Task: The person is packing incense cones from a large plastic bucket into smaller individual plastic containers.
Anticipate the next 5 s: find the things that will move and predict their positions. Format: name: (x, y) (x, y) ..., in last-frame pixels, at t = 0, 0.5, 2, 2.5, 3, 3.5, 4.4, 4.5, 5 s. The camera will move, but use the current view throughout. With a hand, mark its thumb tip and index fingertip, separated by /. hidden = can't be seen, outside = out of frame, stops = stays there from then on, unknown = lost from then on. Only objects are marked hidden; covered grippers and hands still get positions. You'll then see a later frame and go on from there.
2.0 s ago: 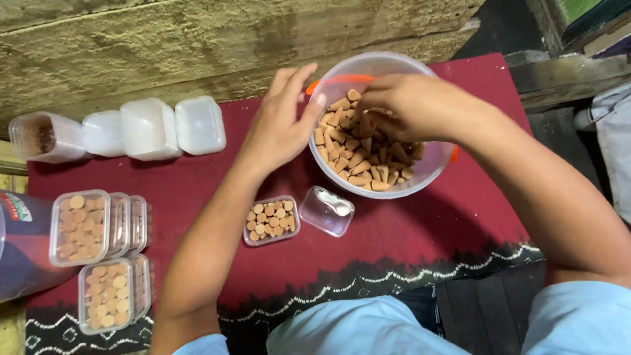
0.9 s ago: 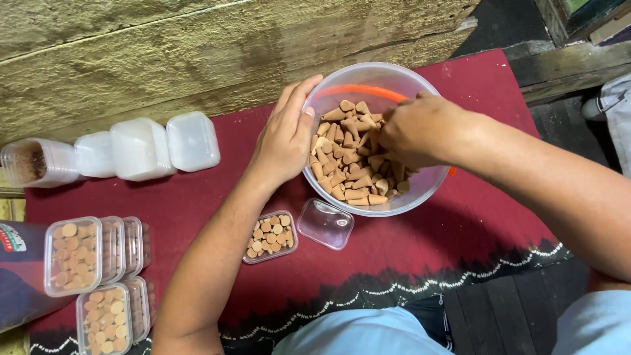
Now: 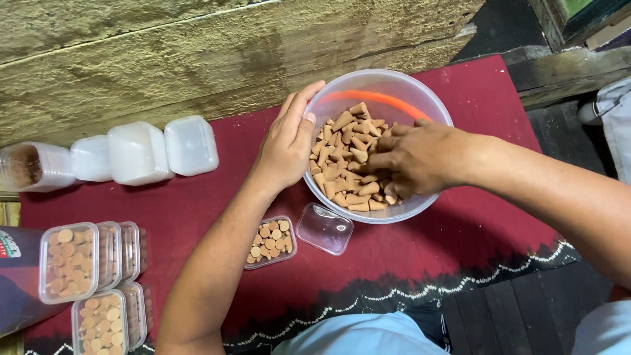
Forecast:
large clear bucket with orange handle: (377, 146) (379, 146) (378, 150) (367, 150) stops
left hand: (307, 116)/(324, 83) (306, 116)/(324, 81) (308, 121)/(322, 86) (364, 163)/(389, 139) (365, 189)/(381, 172) (367, 133)/(386, 121) (324, 182)/(352, 203) (329, 180)/(331, 209) (366, 136)/(381, 123)
right hand: (389, 189)/(369, 170) (368, 187)/(351, 171) (365, 153)/(365, 145) (401, 53)/(409, 108) (396, 63)/(403, 104) (390, 71)/(402, 103) (389, 74)/(392, 101) (388, 75)/(393, 100) (391, 75)/(386, 98)

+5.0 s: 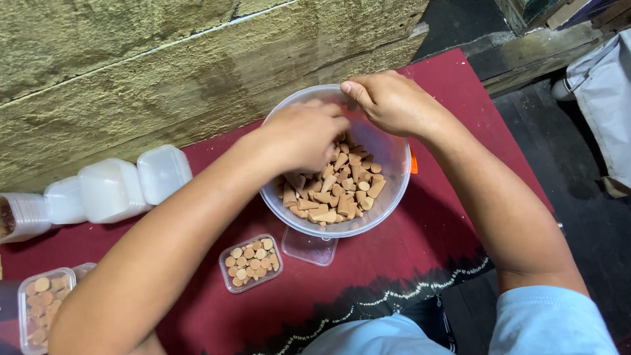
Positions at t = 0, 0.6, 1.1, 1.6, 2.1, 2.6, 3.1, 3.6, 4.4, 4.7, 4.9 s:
large clear bucket with orange handle: (334, 161) (333, 161) (333, 161) (333, 162) (331, 161) (329, 161) (328, 162) (329, 161) (352, 143) (349, 158) (349, 158)
tan incense cone: hidden hidden hidden hidden hidden hidden (330, 145) (317, 143) (195, 192) (218, 241) (244, 259)
left hand: (330, 146)/(345, 130) (295, 169)/(320, 167) (302, 152)/(312, 156) (314, 161)/(326, 163) (334, 138)/(333, 137) (338, 140)/(347, 139) (328, 140)/(336, 141) (317, 149)/(328, 143) (190, 201)/(187, 189) (213, 247)/(211, 234) (241, 260)/(240, 252)
right hand: (346, 83)/(347, 105) (344, 82)/(351, 111) (342, 85)/(360, 108) (343, 86)/(363, 107) (344, 86)/(359, 107) (343, 86)/(347, 103) (342, 85)/(360, 107) (344, 85)/(361, 108) (402, 94)/(394, 98) (280, 256)/(255, 241) (248, 268)/(239, 257)

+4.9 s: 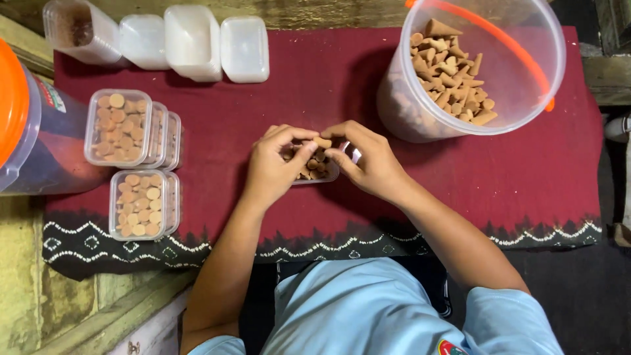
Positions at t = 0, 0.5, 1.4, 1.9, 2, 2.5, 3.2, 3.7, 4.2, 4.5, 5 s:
clear rectangular lid: (355, 158) (355, 158) (355, 158) (355, 158) (355, 158) (363, 151) (311, 162) stops
tan incense cone: (322, 142) (331, 162) (327, 167) hidden hidden hidden hidden hidden hidden hidden hidden
left hand: (315, 144)/(317, 136) (319, 186)/(319, 171) (317, 182)/(324, 164) (320, 180)/(332, 163) (320, 187)/(331, 164) (299, 192)/(291, 130) (282, 156)/(287, 134) (280, 154)/(288, 136) (284, 156)/(289, 135) (283, 155)/(290, 137) (282, 160)/(281, 140)
right hand: (326, 150)/(322, 136) (337, 166)/(336, 166) (331, 167)/(333, 163) (352, 176)/(357, 145) (351, 184)/(356, 140) (356, 174)/(368, 119) (312, 190)/(298, 132) (316, 189)/(318, 124) (324, 184)/(326, 126) (325, 184)/(327, 128) (332, 155)/(346, 107)

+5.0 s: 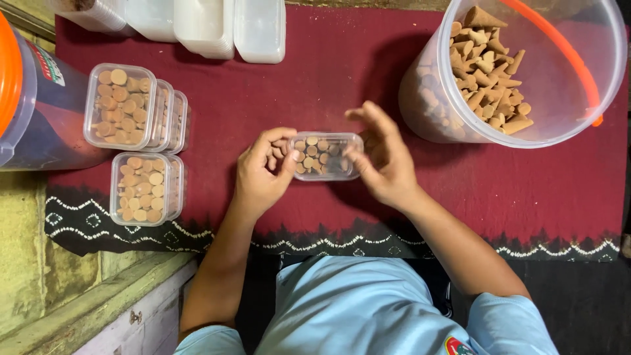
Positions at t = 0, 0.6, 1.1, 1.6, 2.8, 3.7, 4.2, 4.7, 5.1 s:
small clear container of incense cones: (320, 157) (320, 157) (320, 157) (320, 156) (324, 159) (349, 126) (346, 136) (350, 139) (347, 145)
clear rectangular lid: (326, 156) (320, 143) (319, 158) (320, 153) (324, 158) (349, 124) (346, 133) (351, 141) (347, 143)
left hand: (292, 154)/(292, 132) (309, 160)/(297, 150) (299, 156)/(297, 136) (295, 148)/(304, 125) (322, 191)/(309, 127) (331, 143)/(319, 85) (335, 145)/(335, 97) (337, 149)/(342, 107) (339, 143)/(341, 115)
right hand: (346, 153)/(367, 103) (345, 159)/(346, 123) (345, 153)/(340, 128) (347, 146)/(339, 124) (326, 186)/(322, 133) (372, 160)/(371, 92) (359, 159)/(364, 106) (354, 151)/(361, 103) (353, 147)/(355, 113)

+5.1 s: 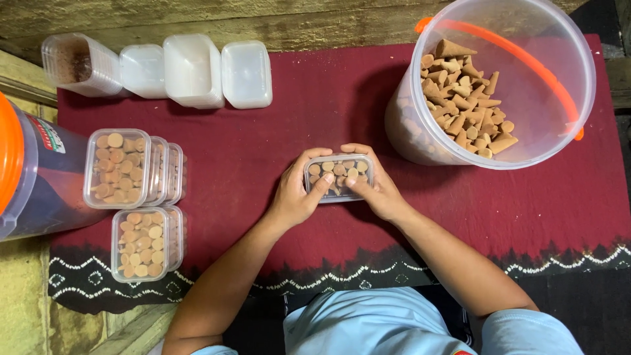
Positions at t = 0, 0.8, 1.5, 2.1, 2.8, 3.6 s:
small clear container of incense cones: (338, 179) (333, 167) (341, 170) (350, 179) (334, 162) (336, 170)
clear rectangular lid: (338, 177) (333, 163) (341, 168) (350, 182) (334, 156) (336, 168)
left hand: (330, 178)/(329, 151) (311, 167)/(304, 126) (326, 189)/(328, 157) (332, 186)/(348, 174) (326, 180)/(310, 131) (327, 176)/(320, 162)
right hand: (345, 181)/(344, 147) (342, 186)/(350, 145) (355, 187)/(355, 145) (343, 191)/(356, 132) (345, 207)/(360, 131) (355, 172)/(352, 156)

